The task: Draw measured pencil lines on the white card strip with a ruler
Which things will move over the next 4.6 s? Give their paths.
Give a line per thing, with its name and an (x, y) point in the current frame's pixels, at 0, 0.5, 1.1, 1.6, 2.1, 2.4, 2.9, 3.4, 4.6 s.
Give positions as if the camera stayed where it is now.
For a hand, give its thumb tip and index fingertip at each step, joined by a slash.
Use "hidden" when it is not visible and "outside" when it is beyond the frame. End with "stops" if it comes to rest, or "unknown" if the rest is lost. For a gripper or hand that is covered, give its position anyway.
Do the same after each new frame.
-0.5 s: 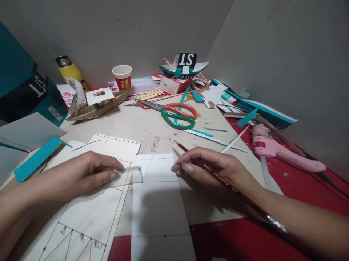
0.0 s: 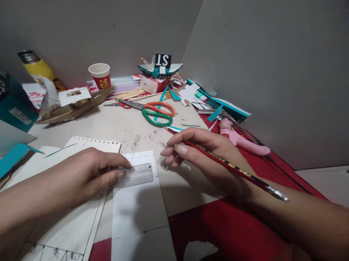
clear plastic ruler: (116, 180) (128, 170) (130, 171) (130, 172) (125, 173) (125, 175) (121, 190) hidden (108, 194)
red pencil: (225, 163) (211, 157) (215, 160) (219, 160) (262, 150) (243, 184) (236, 158) (226, 163) (205, 192)
left hand: (126, 173)/(133, 177) (133, 167)/(138, 165) (137, 168)/(143, 166) (137, 168)/(144, 166) (136, 167)/(144, 167) (136, 168)/(146, 171) (135, 179)/(150, 174) unknown
right hand: (167, 148)/(169, 148) (168, 148)/(167, 147) (169, 150)/(169, 147) (170, 149)/(170, 147) (212, 115)/(166, 133) (170, 182)/(160, 180) (181, 157)/(183, 157) (173, 162)/(173, 163) (168, 176)/(154, 173)

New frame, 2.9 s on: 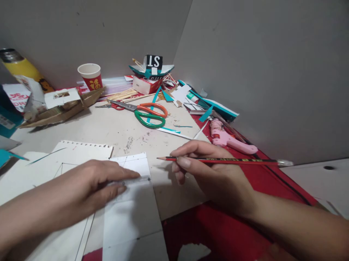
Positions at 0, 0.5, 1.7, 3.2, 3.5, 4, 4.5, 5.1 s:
clear plastic ruler: (112, 197) hidden (99, 201) stops
red pencil: (225, 161) (215, 165) (196, 195) (197, 195) (195, 193) (194, 192) (194, 192) (211, 178)
right hand: (172, 160)/(174, 160) (164, 166)/(165, 166) (160, 179)/(146, 177) (162, 179)/(147, 172) (161, 180)/(146, 174) (161, 181)/(146, 173) (161, 181)/(146, 173) (158, 176)/(148, 175)

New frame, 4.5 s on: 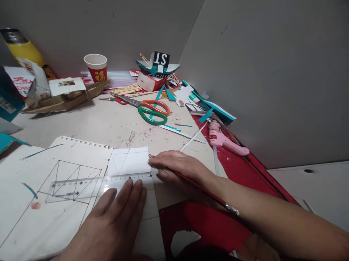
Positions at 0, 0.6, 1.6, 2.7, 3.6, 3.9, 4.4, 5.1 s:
clear plastic ruler: (99, 187) (99, 187) (99, 188) (99, 188) (99, 188) (97, 187) (97, 201) (132, 204)
red pencil: (192, 183) (209, 170) (182, 158) (184, 160) (184, 159) (203, 152) (215, 161) (214, 185)
left hand: (151, 245)/(146, 196) (154, 250)/(148, 196) (136, 209)/(148, 193) (136, 209)/(149, 192) (137, 212)/(150, 192) (141, 220)/(144, 191) (116, 195)/(121, 196) (123, 160)/(114, 127)
right hand: (162, 172)/(148, 165) (160, 167)/(150, 166) (150, 169)/(151, 172) (150, 168)/(151, 174) (150, 169)/(152, 174) (161, 153)/(155, 156) (169, 150)/(159, 151) (152, 178)/(151, 170)

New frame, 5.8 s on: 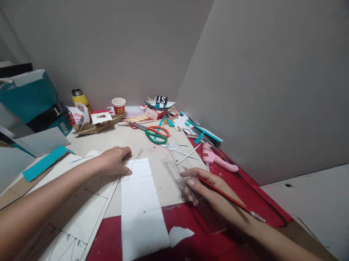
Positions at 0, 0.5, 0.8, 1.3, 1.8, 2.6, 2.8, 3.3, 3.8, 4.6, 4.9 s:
clear plastic ruler: (191, 185) (195, 162) (206, 152) (160, 166) (158, 152) (153, 168) (153, 168) (151, 170) (154, 171) stops
red pencil: (222, 194) (227, 179) (240, 169) (182, 172) (186, 159) (177, 169) (175, 168) (171, 168) (179, 194) (167, 214) (167, 214)
white card strip: (141, 202) (151, 154) (153, 176) (157, 201) (155, 185) (160, 193) stops
left hand: (131, 171)/(130, 159) (131, 130)/(124, 133) (127, 159)/(119, 160) (132, 183)/(121, 188) (127, 172)/(119, 183) (129, 166)/(131, 167) (129, 165)/(133, 161) (132, 169)/(135, 171) (130, 174)/(133, 179) (134, 182)/(143, 176) (134, 183)/(142, 178)
right hand: (184, 176)/(181, 177) (192, 160)/(184, 153) (201, 149)/(194, 140) (162, 167)/(151, 158) (163, 154)/(155, 147) (159, 166)/(150, 165) (159, 166)/(151, 165) (156, 168)/(150, 164) (165, 197)/(162, 197) (160, 217)/(154, 216) (160, 217)/(154, 216)

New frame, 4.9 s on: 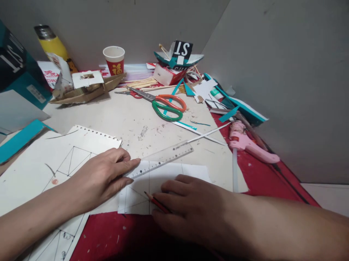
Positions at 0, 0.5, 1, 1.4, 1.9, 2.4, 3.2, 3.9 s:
red pencil: (172, 215) (194, 188) (191, 172) (190, 172) stops
left hand: (131, 176)/(142, 168) (130, 174)/(141, 168) (129, 174)/(142, 166) (123, 175)/(140, 165) (116, 177)/(136, 166) (120, 177)/(140, 168) (121, 176)/(140, 169) (123, 178)/(139, 174)
right hand: (163, 219)/(154, 215) (171, 182)/(161, 178) (168, 166)/(164, 166) (170, 162)/(163, 165) stops

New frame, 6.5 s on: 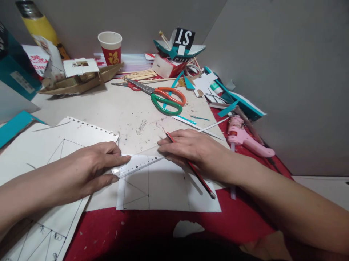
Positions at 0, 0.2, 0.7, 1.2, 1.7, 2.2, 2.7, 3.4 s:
red pencil: (188, 162) (188, 162) (188, 163) (188, 163) (188, 163) (188, 164) (189, 164) (177, 205)
right hand: (168, 155)/(160, 155) (168, 154)/(159, 154) (169, 154)/(160, 155) (168, 154)/(160, 155) (168, 154)/(160, 155) (169, 153)/(160, 155) (167, 157)/(159, 155) (144, 192)/(132, 192)

